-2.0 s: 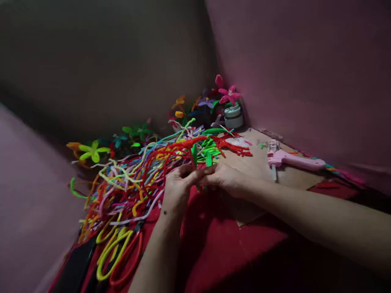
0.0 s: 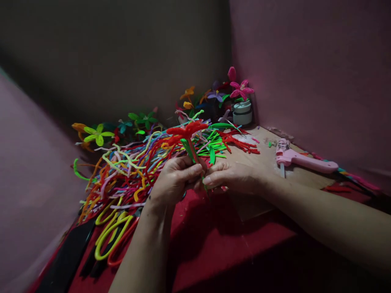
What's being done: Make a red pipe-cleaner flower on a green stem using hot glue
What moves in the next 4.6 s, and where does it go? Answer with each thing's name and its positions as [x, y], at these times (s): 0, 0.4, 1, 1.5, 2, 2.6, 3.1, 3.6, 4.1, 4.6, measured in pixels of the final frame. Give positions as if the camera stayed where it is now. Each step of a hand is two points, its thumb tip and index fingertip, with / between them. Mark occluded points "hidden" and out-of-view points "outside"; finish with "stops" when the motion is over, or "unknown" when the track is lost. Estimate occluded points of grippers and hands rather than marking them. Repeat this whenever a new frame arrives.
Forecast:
red pipe-cleaner flower with green leaf and stem: [190, 143] [192, 139] [199, 143] [198, 138] [191, 143] [188, 143] [190, 140] [188, 142] [189, 141] [188, 145]
left hand: [205, 167]/[206, 172] [208, 164]/[205, 164] [205, 166]/[207, 166] [209, 162]/[201, 165] [207, 166]/[204, 166] [206, 163]/[202, 167] [204, 162]/[204, 160] [204, 161]/[199, 169] [206, 164]/[201, 169] [203, 167]/[204, 168]
right hand: [204, 184]/[205, 194] [202, 177]/[198, 184] [205, 180]/[220, 185] [207, 177]/[210, 183] [207, 181]/[217, 184] [204, 176]/[215, 182] [205, 178]/[215, 185] [203, 170]/[209, 179] [206, 175]/[209, 182] [204, 182]/[208, 189]

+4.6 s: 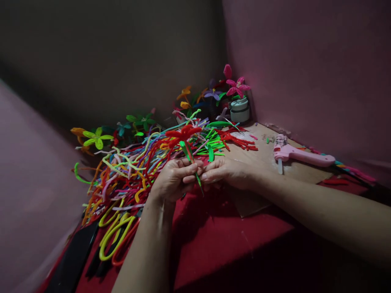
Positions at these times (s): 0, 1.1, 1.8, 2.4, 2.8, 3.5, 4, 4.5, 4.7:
red pipe-cleaner flower with green leaf and stem: [186, 145] [188, 140] [199, 148] [205, 153] [210, 154] stops
scissors with red and yellow handles: [120, 236] [120, 236] [120, 236] [120, 236] [120, 236] [133, 232] [117, 256] [103, 276] [153, 274]
left hand: [201, 166]/[202, 166] [201, 161]/[201, 159] [207, 165]/[209, 168] [212, 165]/[209, 174] [172, 187]/[174, 190] [128, 232]/[126, 233] [110, 254]/[104, 255] [144, 260]/[145, 239] [177, 255]/[182, 233]
right hand: [203, 181]/[207, 188] [204, 173]/[209, 181] [208, 179]/[216, 186] [208, 180]/[211, 188] [207, 180]/[210, 187] [207, 181]/[209, 187] [207, 180]/[208, 186] [209, 176]/[212, 185] [209, 176]/[213, 186]

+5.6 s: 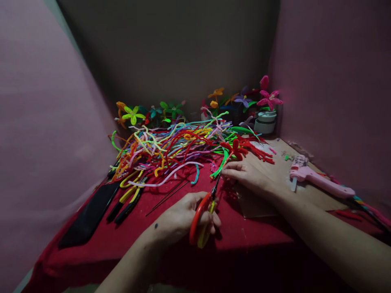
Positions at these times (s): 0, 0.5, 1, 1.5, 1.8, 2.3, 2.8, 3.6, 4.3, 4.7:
scissors with red and yellow handles: [206, 213] [203, 210] [168, 201] [157, 201] stops
yellowish tape roll with white core: hidden hidden [234, 174] [236, 172] [234, 171] [232, 171] [234, 168] [235, 168] [239, 179] [239, 181]
left hand: [220, 218]/[216, 212] [221, 211]/[215, 208] [167, 199]/[170, 197] [216, 176]/[218, 177] [230, 166]/[228, 174] [230, 165]/[230, 168] [228, 164]/[228, 163] [229, 167]/[231, 167] [226, 179]/[228, 179] [228, 178]/[228, 180]
right hand: [223, 173]/[225, 179] [222, 174]/[224, 179] [227, 170]/[223, 178] [229, 165]/[221, 165] [229, 162]/[221, 156] [231, 162]/[223, 152] [235, 157]/[228, 148] [235, 158]/[230, 148] [227, 164]/[223, 176] [227, 168]/[227, 180]

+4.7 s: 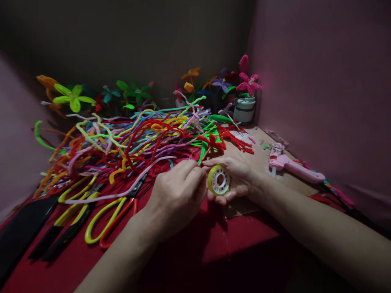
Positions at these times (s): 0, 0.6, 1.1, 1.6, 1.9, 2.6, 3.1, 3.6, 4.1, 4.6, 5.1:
yellowish tape roll with white core: [219, 180] [221, 187] [222, 189] [221, 189] [221, 189] [219, 192] [219, 192] [219, 194] stops
left hand: [206, 180]/[205, 182] [209, 185]/[216, 184] [211, 185]/[220, 181] [209, 183]/[216, 185] [209, 183]/[217, 181] [213, 189]/[219, 183] [209, 186]/[219, 184] [209, 191]/[219, 188] [208, 188]/[219, 184] [208, 187]/[216, 191] [209, 190]/[218, 192]
right hand: [204, 165]/[204, 180] [202, 174]/[202, 194] [202, 175]/[208, 193] [202, 177]/[204, 195] [201, 176]/[205, 194] [201, 178]/[202, 196] [201, 181]/[203, 201] stops

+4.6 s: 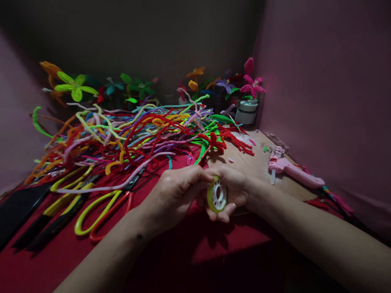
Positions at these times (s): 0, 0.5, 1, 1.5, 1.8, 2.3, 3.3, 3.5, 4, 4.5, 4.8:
red pipe-cleaner flower with green leaf and stem: [211, 145] [211, 145] [211, 145] [211, 145] [211, 145] [211, 145] [211, 145] [211, 145] [211, 145] [215, 140] [212, 131]
yellowish tape roll with white core: [217, 194] [217, 193] [217, 190] [215, 186] [215, 184] [215, 189] [208, 175] [210, 173] [220, 166] [227, 168] [231, 169]
left hand: [207, 183]/[215, 188] [207, 186]/[216, 189] [206, 181]/[213, 184] [203, 177]/[213, 176] [199, 184]/[209, 182] [204, 182]/[203, 188] [197, 169]/[197, 171] [187, 160]/[187, 164] [195, 172]/[192, 169] [200, 163]/[192, 172] [197, 161]/[196, 168]

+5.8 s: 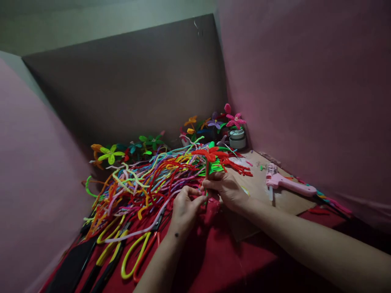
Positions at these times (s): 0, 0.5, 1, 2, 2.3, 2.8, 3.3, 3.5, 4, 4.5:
red pipe-cleaner flower with green leaf and stem: [209, 163] [187, 183] [194, 193] [195, 178] [195, 181] [195, 179] [197, 177] [196, 177] [191, 190] [196, 189]
left hand: [205, 194]/[198, 194] [192, 185]/[195, 190] [185, 186]/[184, 186] [187, 189]/[190, 178] [192, 191]/[199, 190] [186, 191]/[187, 183] [174, 186]/[170, 181] [186, 186]/[188, 187] [188, 186]/[182, 193] [173, 183]/[172, 184]
right hand: [202, 182]/[204, 189] [198, 208]/[199, 211] [197, 208]/[194, 208] [197, 203]/[200, 208] [195, 206]/[200, 208] [197, 206]/[200, 208] [198, 200]/[201, 203] [199, 199]/[201, 203] [199, 210]/[200, 214] [199, 211]/[200, 215]

